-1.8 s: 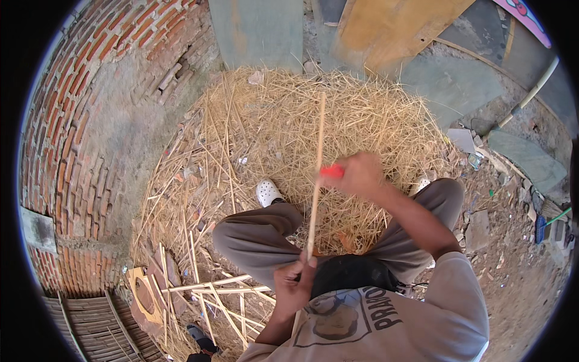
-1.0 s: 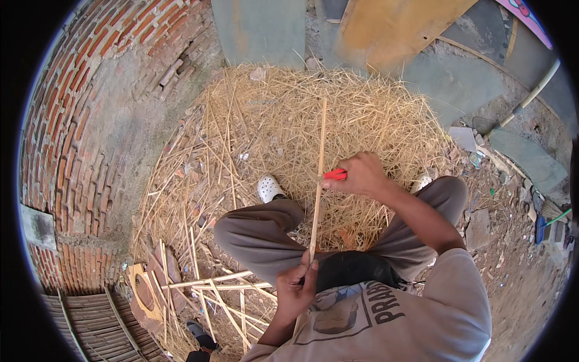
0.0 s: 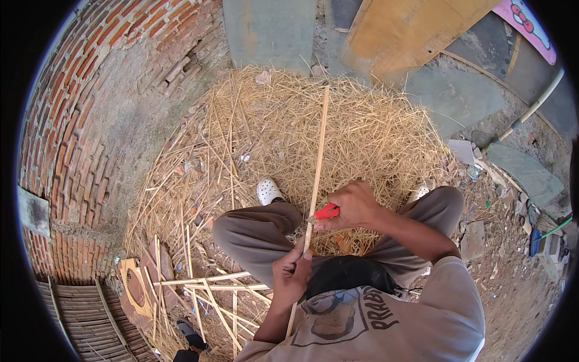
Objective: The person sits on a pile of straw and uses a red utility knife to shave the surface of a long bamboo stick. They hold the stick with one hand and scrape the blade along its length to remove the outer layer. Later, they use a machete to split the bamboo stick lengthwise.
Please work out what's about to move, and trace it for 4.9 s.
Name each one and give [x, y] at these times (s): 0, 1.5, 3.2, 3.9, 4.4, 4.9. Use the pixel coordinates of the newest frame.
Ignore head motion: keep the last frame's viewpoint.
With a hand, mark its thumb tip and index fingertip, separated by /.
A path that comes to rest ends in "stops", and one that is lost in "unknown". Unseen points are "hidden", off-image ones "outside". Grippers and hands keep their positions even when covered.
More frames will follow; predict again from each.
long bamboo stick: [313, 205] [356, 212] [339, 208] [310, 202] [316, 210] [331, 211]
red utility knife: [327, 212] [390, 114] [369, 128] [326, 209] [331, 198] [353, 150]
left hand: [309, 254]/[307, 235] [321, 296]/[323, 278] [320, 285]/[320, 265] [305, 260]/[302, 241] [314, 261]/[311, 241] [321, 274]/[319, 254]
right hand: [317, 227]/[341, 208] [371, 108]/[386, 131] [355, 132]/[376, 137] [315, 218]/[340, 203] [320, 216]/[344, 196] [337, 160]/[360, 165]

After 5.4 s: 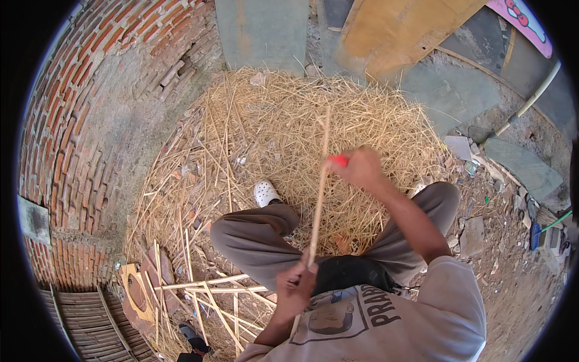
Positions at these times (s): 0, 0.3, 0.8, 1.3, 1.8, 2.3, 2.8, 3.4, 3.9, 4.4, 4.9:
long bamboo stick: [318, 212] [314, 213] [331, 216] [344, 213] [304, 205] [311, 202] [313, 200] [313, 205] [331, 223] [309, 207] [315, 204]
red utility knife: [338, 160] [330, 193] [359, 132] [391, 112] [320, 213] [333, 175] [324, 217] [328, 191] [327, 189] [327, 187] [338, 163]
left hand: [315, 267]/[312, 247] [312, 268]/[310, 249] [318, 286]/[319, 266] [312, 294]/[314, 275] [304, 255]/[300, 235] [309, 254]/[304, 235] [310, 252]/[307, 238] [309, 256]/[307, 239] [314, 279]/[313, 265] [308, 248]/[303, 232] [312, 250]/[309, 234]
right hand: [322, 177]/[348, 175] [320, 199]/[339, 189] [344, 138]/[366, 143] [371, 111]/[386, 135] [309, 228]/[335, 210] [318, 196]/[345, 183] [318, 226]/[343, 205] [319, 193]/[347, 183] [369, 108]/[387, 132] [315, 209]/[341, 194] [322, 182]/[348, 173]

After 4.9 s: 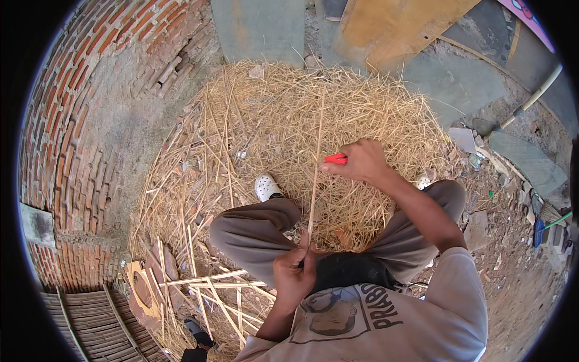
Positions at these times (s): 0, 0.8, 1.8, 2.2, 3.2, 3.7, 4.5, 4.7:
long bamboo stick: [313, 203] [354, 207] [313, 199] [309, 201] [333, 212] [301, 209] [317, 207] [314, 208]
red utility knife: [337, 159] [394, 98] [330, 181] [322, 207] [362, 119] [319, 212] [337, 169] [334, 178]
left hand: [310, 249]/[306, 233] [320, 289]/[321, 273] [315, 257]/[312, 240] [307, 263]/[304, 246] [318, 284]/[319, 268] [294, 253]/[297, 239] [309, 253]/[316, 239] [306, 253]/[313, 239]
right hand: [320, 180]/[347, 169] [372, 93]/[391, 118] [320, 188]/[350, 174] [313, 212]/[341, 195] [353, 115]/[377, 132] [310, 220]/[334, 205] [320, 184]/[348, 177] [318, 198]/[345, 183]

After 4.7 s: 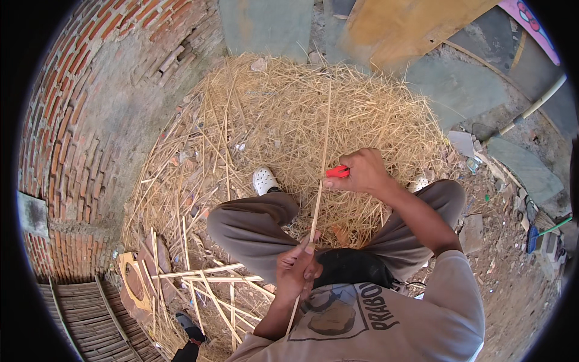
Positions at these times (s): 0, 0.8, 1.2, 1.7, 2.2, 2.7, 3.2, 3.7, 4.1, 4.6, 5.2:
long bamboo stick: [318, 201] [315, 210] [309, 199] [316, 201] [320, 204] [332, 204] [324, 207] [310, 196] [324, 200] [336, 203] [306, 198]
red utility knife: [338, 172] [389, 109] [329, 196] [332, 192] [338, 175] [358, 131] [378, 119] [326, 198] [347, 152] [363, 130] [321, 208]
left hand: [309, 246]/[316, 232] [307, 275]/[311, 263] [306, 253]/[306, 235] [313, 259]/[312, 240] [312, 262]/[313, 244] [317, 272]/[322, 255] [310, 284]/[313, 272] [307, 261]/[305, 243] [313, 265]/[315, 250] [319, 278]/[321, 262] [301, 259]/[299, 242]
right hand: [322, 191]/[349, 178] [372, 105]/[388, 130] [316, 217]/[340, 196] [322, 195]/[341, 185] [324, 190]/[350, 174] [342, 140]/[366, 137] [363, 118]/[377, 135] [316, 217]/[343, 192] [330, 167]/[356, 164] [351, 127]/[372, 137] [312, 215]/[337, 197]

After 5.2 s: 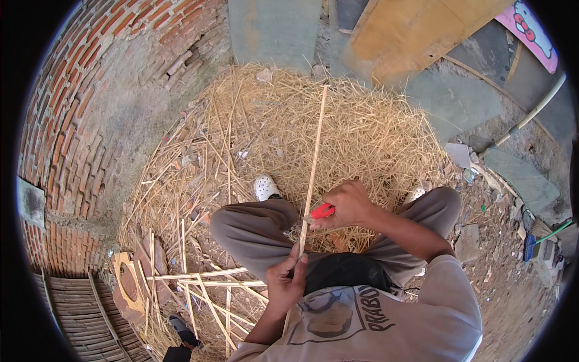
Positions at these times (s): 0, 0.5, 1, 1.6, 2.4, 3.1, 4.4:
long bamboo stick: [308, 201] [319, 204] [311, 201] [315, 205] [314, 205] [354, 193] [318, 200]
red utility knife: [323, 211] [340, 172] [330, 185] [329, 191] [355, 157] [400, 116] [334, 180]
left hand: [303, 259]/[301, 243] [314, 262]/[314, 246] [307, 256]/[306, 242] [311, 261]/[310, 249] [310, 241]/[311, 226] [314, 266]/[322, 261] [306, 260]/[303, 269]
right hand: [315, 218]/[337, 201] [326, 184]/[350, 180] [317, 202]/[341, 191] [320, 193]/[344, 186] [339, 152]/[352, 169] [385, 111]/[382, 123] [325, 185]/[350, 181]

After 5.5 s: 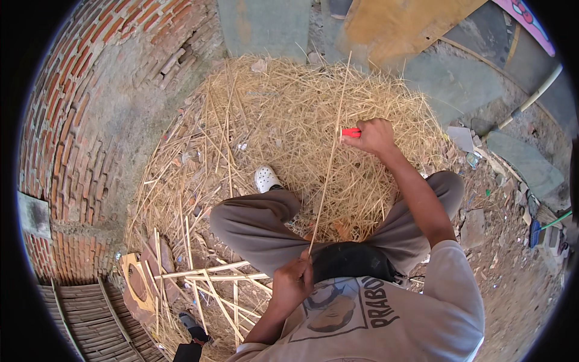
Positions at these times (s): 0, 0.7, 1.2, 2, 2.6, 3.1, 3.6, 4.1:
long bamboo stick: [327, 183] [312, 165] [323, 173] [325, 154] [342, 163] [318, 180] [327, 166] [338, 176]
red utility knife: [351, 133] [331, 180] [340, 157] [373, 117] [367, 120] [392, 104] [347, 153] [360, 126]
left hand: [311, 261]/[307, 270] [309, 235]/[305, 215] [313, 249]/[312, 228] [310, 235]/[313, 214] [314, 251]/[320, 231] [299, 268]/[301, 251] [315, 243]/[315, 225] [318, 260]/[320, 241]
right hand: [342, 135]/[366, 134] [318, 193]/[341, 179] [327, 171]/[354, 157] [359, 120]/[380, 129] [354, 131]/[379, 126] [378, 99]/[393, 119] [330, 168]/[356, 161] [346, 133]/[370, 133]

